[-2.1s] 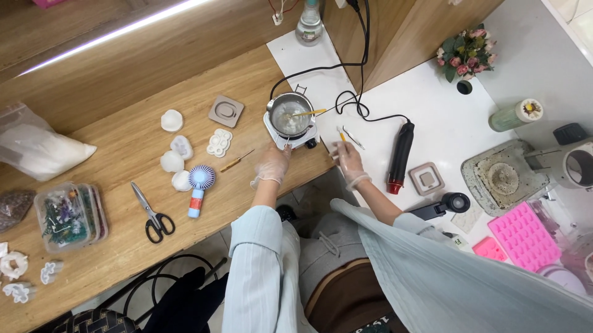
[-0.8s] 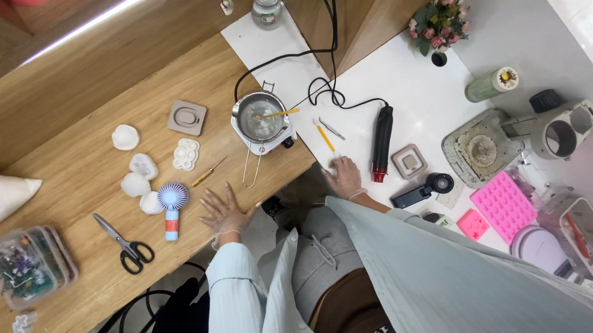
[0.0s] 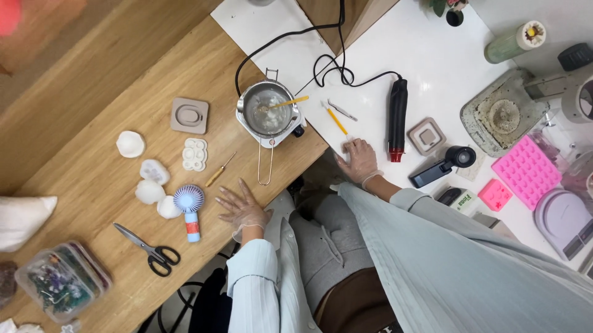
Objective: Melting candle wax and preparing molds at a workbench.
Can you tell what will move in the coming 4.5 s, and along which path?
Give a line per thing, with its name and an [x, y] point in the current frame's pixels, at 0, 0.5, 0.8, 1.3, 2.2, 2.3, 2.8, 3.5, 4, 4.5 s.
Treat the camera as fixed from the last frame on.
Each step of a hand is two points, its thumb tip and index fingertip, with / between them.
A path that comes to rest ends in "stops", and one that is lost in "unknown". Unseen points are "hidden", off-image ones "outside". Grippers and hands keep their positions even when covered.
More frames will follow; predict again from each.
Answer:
black handheld fan: [448, 164] [448, 164] [448, 164] [448, 164] [463, 158] [458, 154] [565, 175] [488, 170] [482, 169] [467, 175]
left hand: [274, 210]/[238, 179] [259, 209]/[238, 182] [256, 210]/[240, 180] [263, 209]/[242, 180] [313, 218]/[291, 194] [350, 217]/[330, 196] [450, 181]/[462, 153] [460, 168]/[487, 151] [458, 171]/[484, 157] [456, 167]/[484, 143]
right hand: [337, 156]/[345, 149] [335, 159]/[346, 154] [345, 157]/[352, 156] [372, 191]/[368, 190] [449, 155]/[462, 167] [445, 152]/[453, 161] [572, 165]/[539, 169] [490, 161]/[481, 172] [480, 160]/[477, 171] [464, 167]/[469, 172]

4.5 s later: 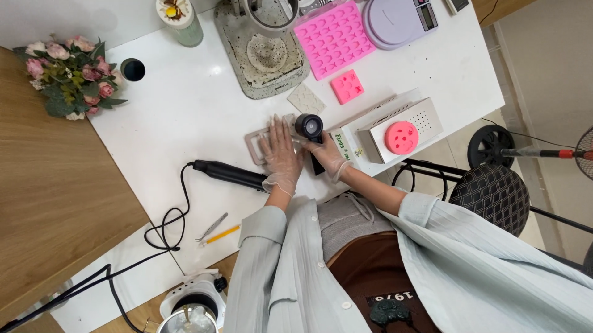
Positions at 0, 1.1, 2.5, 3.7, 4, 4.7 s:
black handheld fan: [312, 139] [299, 133] [302, 144] [302, 151] [315, 201] [315, 201]
gray square mold with white wax: [261, 146] [264, 142] [283, 117] [264, 159] [272, 168] [293, 146]
left hand: [301, 149]/[285, 120] [287, 146]/[239, 132] [277, 110]/[269, 93] [246, 175]/[239, 160] [254, 189]/[242, 170] [286, 178]/[282, 158]
right hand: [303, 144]/[311, 130] [292, 144]/[305, 129] [294, 149]/[298, 133] [302, 161]/[310, 131] [281, 168]/[276, 163] [321, 155]/[312, 151]

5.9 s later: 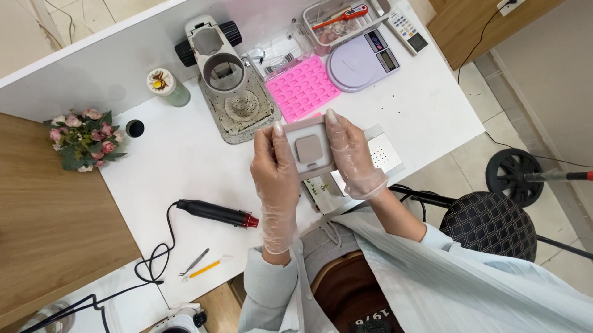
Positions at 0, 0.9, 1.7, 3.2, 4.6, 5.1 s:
gray square mold with white wax: [309, 148] [326, 140] [333, 139] [326, 138] [314, 134] [332, 117]
left hand: [278, 129]/[285, 139] [294, 119]/[298, 138] [298, 115]/[305, 129] [290, 113]/[295, 133] [297, 103]/[293, 109] [309, 114]/[301, 125]
right hand: [333, 116]/[313, 130] [355, 102]/[349, 115] [357, 102]/[354, 119] [353, 100]/[347, 116] [350, 114]/[344, 131] [367, 101]/[360, 120]

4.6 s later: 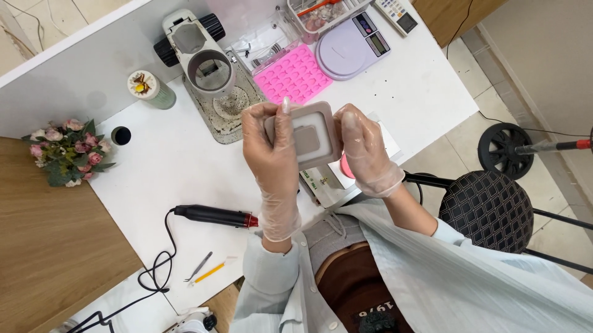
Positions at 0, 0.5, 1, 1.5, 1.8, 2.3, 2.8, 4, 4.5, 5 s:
gray square mold with white wax: [305, 138] [321, 118] [325, 119] [327, 115] [325, 110] [319, 124] [321, 122] [320, 100] [281, 104] [232, 102]
left hand: [284, 107]/[280, 113] [297, 118]/[290, 129] [295, 121]/[296, 135] [295, 117]/[296, 131] [313, 132]/[312, 139] [293, 126]/[294, 141] [291, 125]/[293, 141] [242, 138]/[255, 151] [208, 228]/[220, 231] [210, 281]/[226, 280]
right hand: [340, 114]/[335, 132] [358, 99]/[351, 119] [362, 96]/[357, 117] [363, 95]/[356, 117] [364, 113]/[355, 129] [349, 98]/[348, 118] [355, 94]/[349, 113] [347, 88]/[336, 106] [290, 76]/[296, 94] [225, 87]/[226, 92]

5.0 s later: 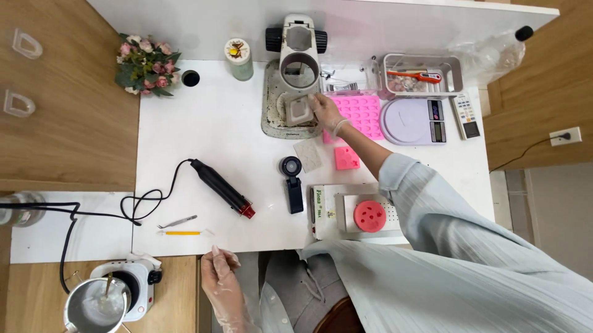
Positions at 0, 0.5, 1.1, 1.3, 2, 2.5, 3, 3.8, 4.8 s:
gold stirring spoon: [107, 286] [107, 286] [107, 286] [107, 286] [107, 286] [99, 312] [90, 330] [82, 325] [85, 324]
left hand: [216, 250]/[228, 256] [211, 262]/[225, 264] [200, 263]/[217, 268] [179, 301]/[193, 302] outside outside outside outside outside
right hand: [309, 96]/[305, 100] [297, 101]/[306, 110] [312, 107]/[307, 117] [272, 169]/[271, 174] [131, 313]/[139, 284] [86, 315]/[94, 310] outside/[85, 332] [58, 330]/[78, 327] [61, 326]/[80, 322]

